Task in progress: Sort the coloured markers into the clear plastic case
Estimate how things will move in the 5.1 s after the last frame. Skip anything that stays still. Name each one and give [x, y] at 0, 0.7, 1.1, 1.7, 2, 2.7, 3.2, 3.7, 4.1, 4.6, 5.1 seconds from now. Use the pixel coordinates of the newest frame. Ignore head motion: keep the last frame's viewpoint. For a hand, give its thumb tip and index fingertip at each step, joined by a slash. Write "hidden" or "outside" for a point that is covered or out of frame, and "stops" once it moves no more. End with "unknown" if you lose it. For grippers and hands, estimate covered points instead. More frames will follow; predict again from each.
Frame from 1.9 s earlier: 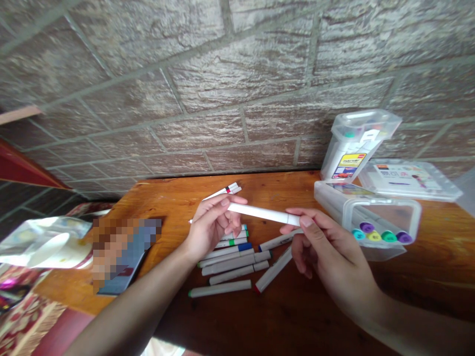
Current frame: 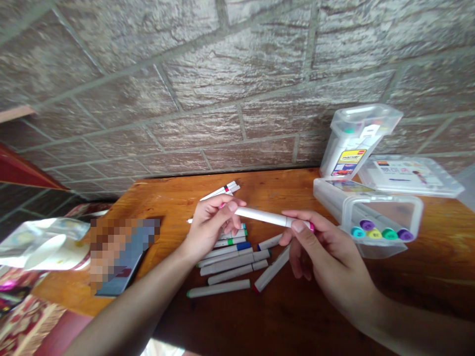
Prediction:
left hand: [238, 203]/[245, 207] [251, 216]/[247, 217] [250, 215]/[247, 216] [242, 207]/[249, 211] [239, 204]/[248, 207] [233, 198]/[245, 202] [231, 197]/[244, 200] [228, 197]/[243, 201] [228, 197]/[241, 201] [231, 197]/[243, 200] [234, 194]/[245, 200]
right hand: [288, 218]/[280, 216] [283, 220]/[282, 226] [284, 220]/[283, 225] [288, 217]/[284, 221] [290, 215]/[284, 219] [295, 214]/[283, 215] [298, 214]/[283, 213] [298, 213]/[282, 212] [301, 213]/[284, 210] [300, 212]/[285, 213] [295, 214]/[283, 213]

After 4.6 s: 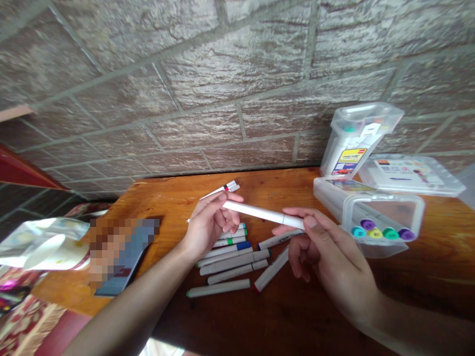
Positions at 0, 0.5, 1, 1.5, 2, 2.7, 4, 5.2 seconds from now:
left hand: [230, 196]/[243, 200] [233, 194]/[245, 199] [241, 204]/[245, 204] [248, 215]/[247, 209] [247, 212]/[251, 208] [246, 211]/[249, 210] [244, 213]/[248, 211] [234, 200]/[244, 201]
right hand: [300, 211]/[285, 213] [295, 213]/[283, 213] [287, 218]/[279, 214] [284, 219]/[279, 219] [286, 216]/[284, 220] [282, 219]/[283, 230] [285, 218]/[283, 222] [293, 213]/[283, 216]

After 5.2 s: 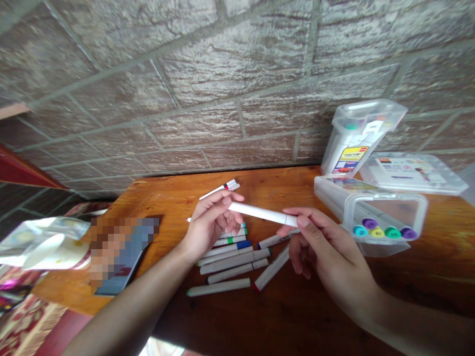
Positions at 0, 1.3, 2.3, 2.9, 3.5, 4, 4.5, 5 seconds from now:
left hand: [234, 199]/[244, 200] [230, 195]/[243, 198] [244, 211]/[248, 209] [239, 204]/[246, 203] [232, 198]/[243, 199] [228, 196]/[242, 198] [226, 194]/[242, 197] [231, 195]/[242, 198]
right hand: [294, 212]/[284, 215] [301, 209]/[288, 212] [283, 219]/[283, 224] [289, 215]/[284, 217] [296, 211]/[283, 213] [301, 212]/[286, 211] [301, 210]/[287, 211] [292, 219]/[284, 216]

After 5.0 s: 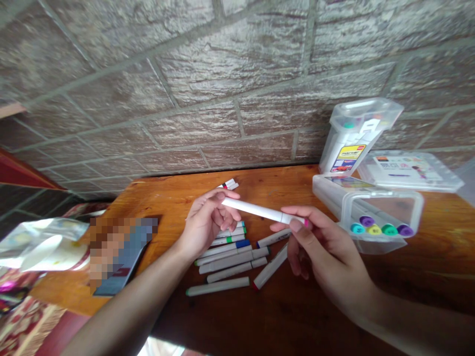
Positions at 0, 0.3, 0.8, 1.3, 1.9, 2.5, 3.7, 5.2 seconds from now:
white marker with pink ends: [263, 212] [264, 213] [264, 219] [266, 223] [267, 218] [265, 214] stops
left hand: [229, 194]/[240, 198] [235, 199]/[242, 201] [248, 214]/[243, 213] [252, 218]/[244, 219] [241, 208]/[247, 209] [235, 199]/[245, 200] [230, 196]/[244, 198] [229, 195]/[244, 198]
right hand: [289, 218]/[282, 214] [288, 215]/[279, 212] [283, 217]/[281, 222] [283, 217]/[281, 225] [286, 214]/[282, 221] [287, 215]/[279, 217] [295, 212]/[282, 213] [295, 211]/[281, 213]

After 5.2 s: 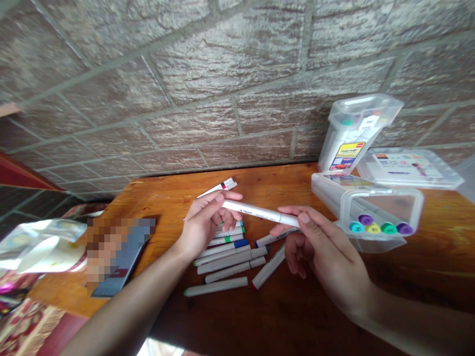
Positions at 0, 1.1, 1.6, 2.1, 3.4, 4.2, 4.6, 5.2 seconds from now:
left hand: [227, 194]/[242, 197] [228, 195]/[242, 197] [228, 194]/[242, 199] [236, 202]/[243, 204] [241, 208]/[244, 207] [235, 202]/[242, 204] [233, 200]/[242, 202] [231, 197]/[242, 199]
right hand: [294, 210]/[279, 212] [294, 210]/[279, 212] [294, 209]/[279, 213] [283, 215]/[278, 218] [279, 217]/[278, 227] [281, 217]/[277, 226] [285, 216]/[278, 228] [288, 216]/[278, 222]

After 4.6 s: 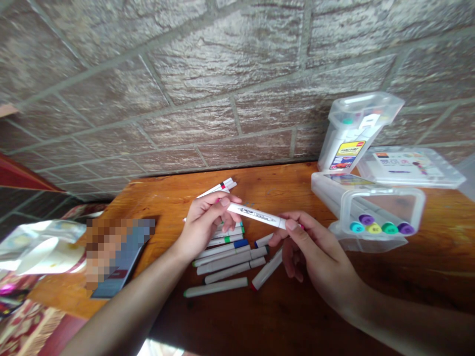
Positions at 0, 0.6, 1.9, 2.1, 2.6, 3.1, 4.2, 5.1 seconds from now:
white marker with pink ends: [260, 216] [259, 214] [255, 216] [254, 218] [251, 220] [252, 211] [242, 214] [243, 224]
left hand: [232, 200]/[241, 202] [230, 197]/[241, 199] [223, 190]/[238, 192] [223, 190]/[238, 192] [221, 187]/[234, 191] [226, 197]/[235, 189] [250, 224]/[253, 213] [251, 231]/[253, 223]
right hand: [284, 216]/[278, 228] [287, 216]/[278, 222] [288, 225]/[268, 219] [287, 231]/[266, 219] [284, 239]/[260, 223] [284, 219]/[272, 222] [270, 235]/[264, 247] [266, 239]/[261, 221]

